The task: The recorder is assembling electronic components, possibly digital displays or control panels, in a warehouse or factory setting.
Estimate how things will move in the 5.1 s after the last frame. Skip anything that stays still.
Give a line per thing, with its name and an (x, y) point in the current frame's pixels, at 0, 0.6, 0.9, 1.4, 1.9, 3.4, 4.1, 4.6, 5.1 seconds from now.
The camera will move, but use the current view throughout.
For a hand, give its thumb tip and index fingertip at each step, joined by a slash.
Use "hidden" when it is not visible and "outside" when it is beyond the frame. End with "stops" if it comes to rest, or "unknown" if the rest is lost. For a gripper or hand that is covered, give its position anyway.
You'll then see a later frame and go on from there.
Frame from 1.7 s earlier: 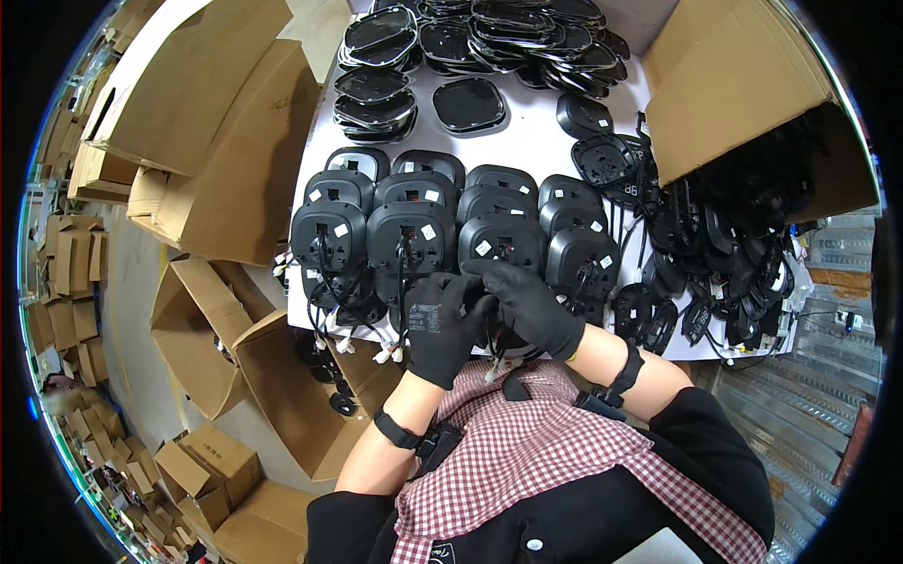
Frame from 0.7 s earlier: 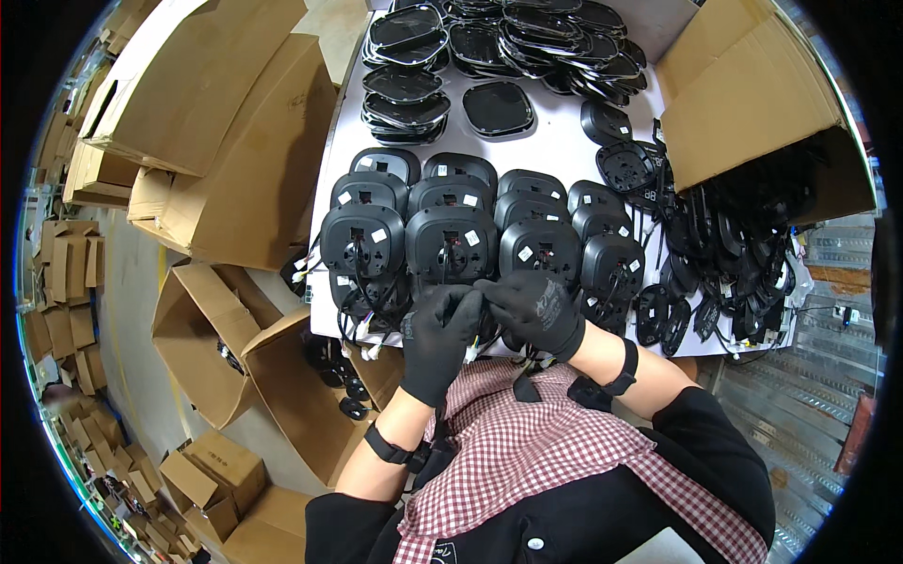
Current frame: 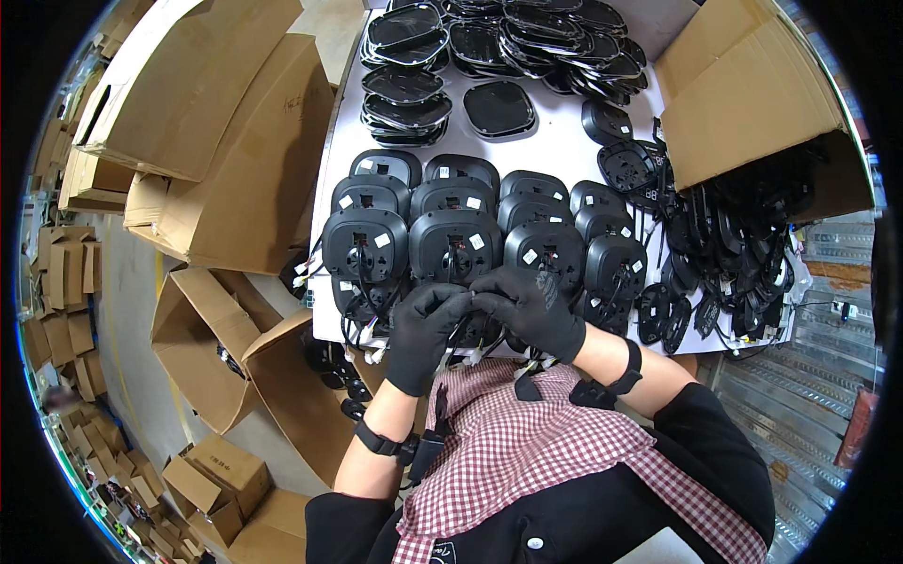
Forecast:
left hand: (466, 299)/(468, 298) (454, 275)/(444, 263) (447, 271)/(441, 260) (447, 272)/(441, 257) (483, 305)/(470, 295) (366, 260)/(355, 253) (364, 261)/(360, 258) (371, 266)/(366, 255) (373, 262)/(369, 251)
right hand: (475, 307)/(471, 290) (468, 256)/(469, 249) (461, 262)/(463, 250) (458, 273)/(457, 239) (499, 266)/(461, 280) (376, 252)/(389, 239) (380, 262)/(387, 244) (380, 262)/(376, 244) (364, 274)/(357, 246)

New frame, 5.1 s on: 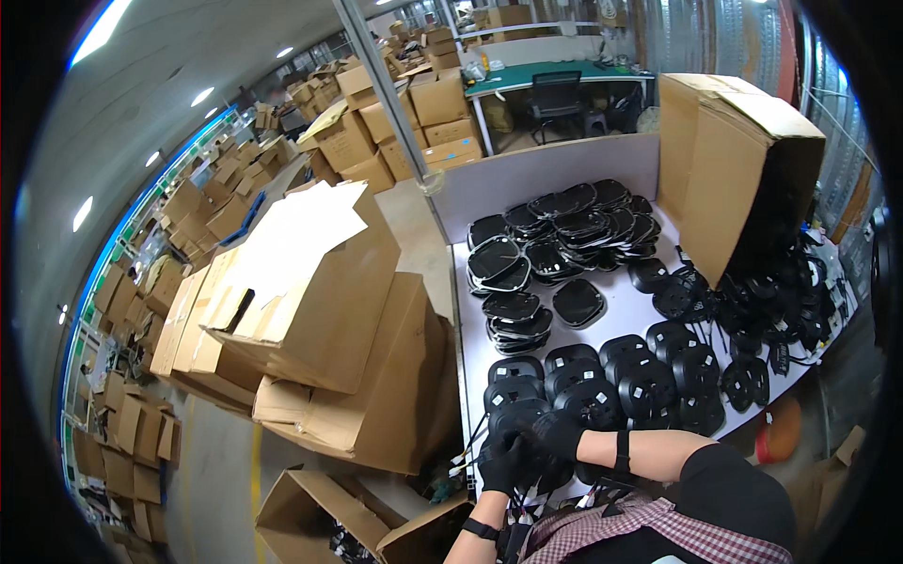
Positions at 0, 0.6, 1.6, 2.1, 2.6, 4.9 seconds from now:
left hand: (523, 439)/(516, 433) (522, 437)/(512, 427) (515, 435)/(499, 424) (657, 428)/(655, 415) (724, 400)/(722, 391) (748, 405)/(737, 401)
right hand: (520, 447)/(510, 430) (520, 438)/(509, 423) (592, 462)/(580, 454) (756, 454)/(754, 450) (775, 424)/(773, 417) (833, 266)/(829, 261)

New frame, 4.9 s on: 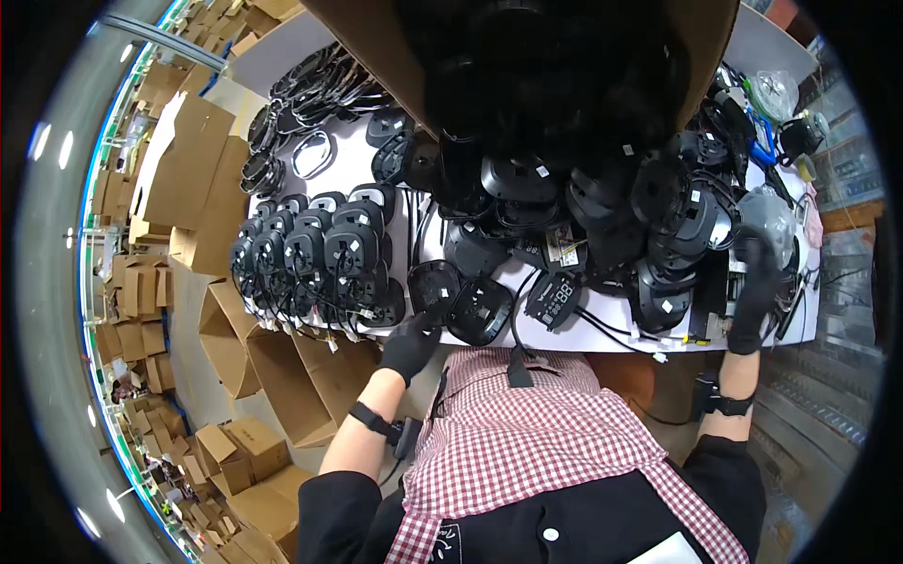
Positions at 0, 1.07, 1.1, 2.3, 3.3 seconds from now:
black plastic housing shell: (435, 286) (446, 292) (443, 290) (454, 307) (465, 310)
black plastic housing shell: (480, 310) (480, 310) (480, 310) (502, 300) (474, 308)
left hand: (440, 328)/(433, 314) (441, 323)/(427, 294) (445, 320)/(426, 289) (449, 306)/(455, 296) (462, 311)/(470, 302)
right hand: (750, 244)/(747, 226) (617, 334)/(615, 331) (611, 331)/(608, 330) (504, 322)/(512, 295) (544, 299)/(581, 277)

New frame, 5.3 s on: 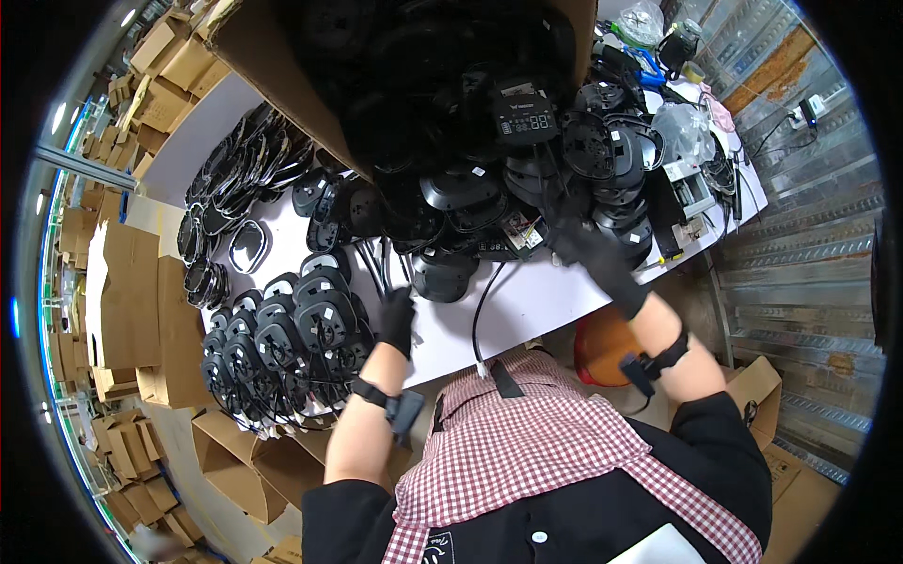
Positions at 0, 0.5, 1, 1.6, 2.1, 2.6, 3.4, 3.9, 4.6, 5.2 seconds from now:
black plastic housing shell: (443, 275) (436, 273) (448, 282) (443, 309) (339, 209) (351, 207) stops
black cable with white connector: (478, 310) (478, 310) (478, 310) (478, 310) (480, 319) (567, 285) (553, 305) stops
white boxy screw feeder machine: (691, 197) (691, 197) (691, 197) (691, 197) (691, 197) (691, 197) (694, 198) (693, 200) (724, 219) (549, 319)
left hand: (402, 281)/(407, 285) (452, 254)/(434, 259) (434, 268)/(397, 281) (423, 302)/(426, 293) (322, 219)/(319, 213) (483, 308)/(475, 303) (666, 189)/(655, 168) (656, 183)/(642, 163) (660, 196)/(656, 165) (497, 310)/(481, 278)
right hand: (559, 248)/(553, 229) (466, 297)/(462, 277) (522, 228)/(507, 230) (528, 247)/(517, 245) (500, 288)/(495, 288) (550, 284)/(551, 274) (644, 258)/(682, 222) (652, 253)/(691, 217) (660, 292)/(702, 247) (521, 394)/(553, 340)

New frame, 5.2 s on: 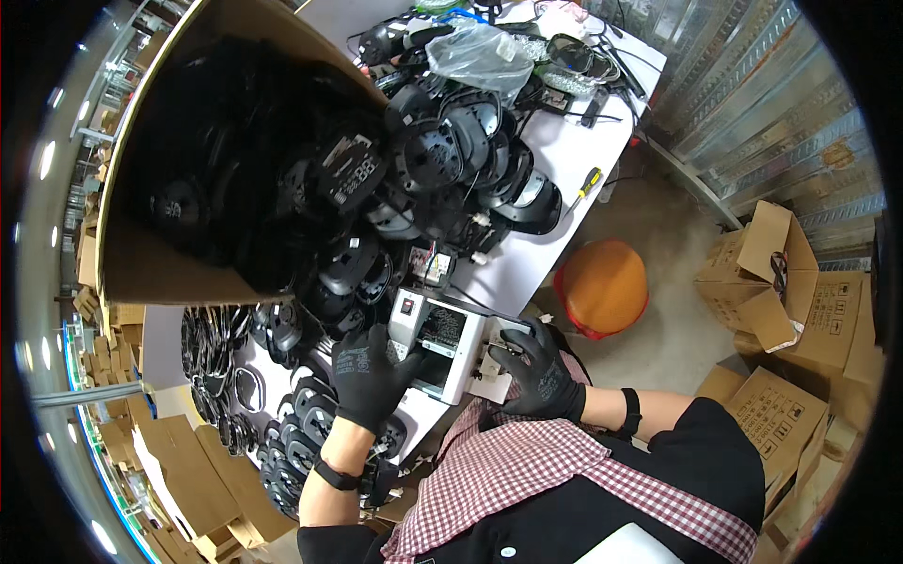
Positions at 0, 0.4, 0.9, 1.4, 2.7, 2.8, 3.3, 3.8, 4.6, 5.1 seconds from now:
white boxy screw feeder machine: (449, 347) (433, 361) (404, 369) (383, 358) stops
dark lens cover with clear rim: (569, 54) (569, 54) (569, 54) (569, 54) (569, 54) (569, 54) (569, 54) (569, 54) (561, 67) (560, 72)
dark lens cover with clear rim: (598, 58) (598, 58) (598, 58) (598, 58) (598, 58) (598, 58) (598, 58) (598, 58) (588, 78) (580, 82)
left hand: (418, 355)/(387, 338) (408, 368)/(382, 353) (385, 372)/(363, 357) (379, 352)/(357, 314) (483, 86)/(474, 90) (495, 90)/(484, 94) (475, 61)/(470, 70) (485, 73)/(476, 76) (506, 48)/(505, 48) (466, 79)/(469, 78)
right hand: (498, 407)/(490, 350) (471, 400)/(459, 364) (450, 405)/(431, 369) (535, 288)/(529, 269) (559, 97)/(557, 79) (545, 94)/(541, 70) (544, 88)/(532, 76) (537, 82)/(529, 69) (572, 69)/(598, 50) (577, 69)/(595, 73)

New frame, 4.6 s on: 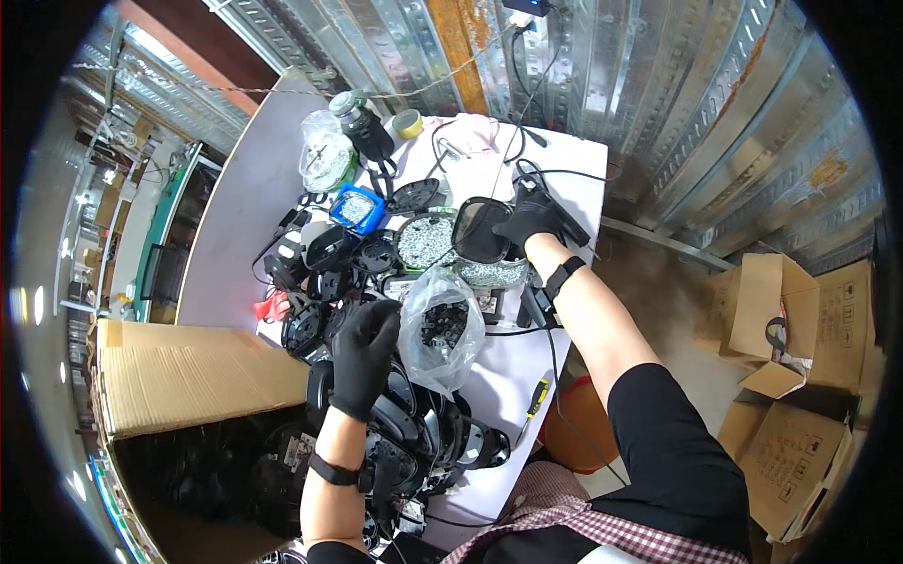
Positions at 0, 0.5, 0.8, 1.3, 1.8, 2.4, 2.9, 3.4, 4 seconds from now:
dark lens cover with clear rim: (483, 230) (484, 231) (483, 224) (551, 220) (563, 243) (408, 551) outside outside outside
dark lens cover with clear rim: (516, 240) (506, 244) (503, 241) (566, 251) (583, 290) outside outside outside outside
left hand: (392, 320)/(393, 310) (360, 402)/(365, 388) (363, 420)/(367, 408) (396, 435)/(401, 422) (435, 474)/(437, 458) (408, 547)/(411, 529) outside/(440, 563) outside/(480, 560) (530, 551)/(537, 556)
right hand: (497, 229)/(522, 183) (502, 224)/(527, 207) (511, 218)/(518, 218) (579, 222)/(576, 217) (591, 247)/(602, 227) (516, 501)/(506, 480) outside/(484, 545) outside outside

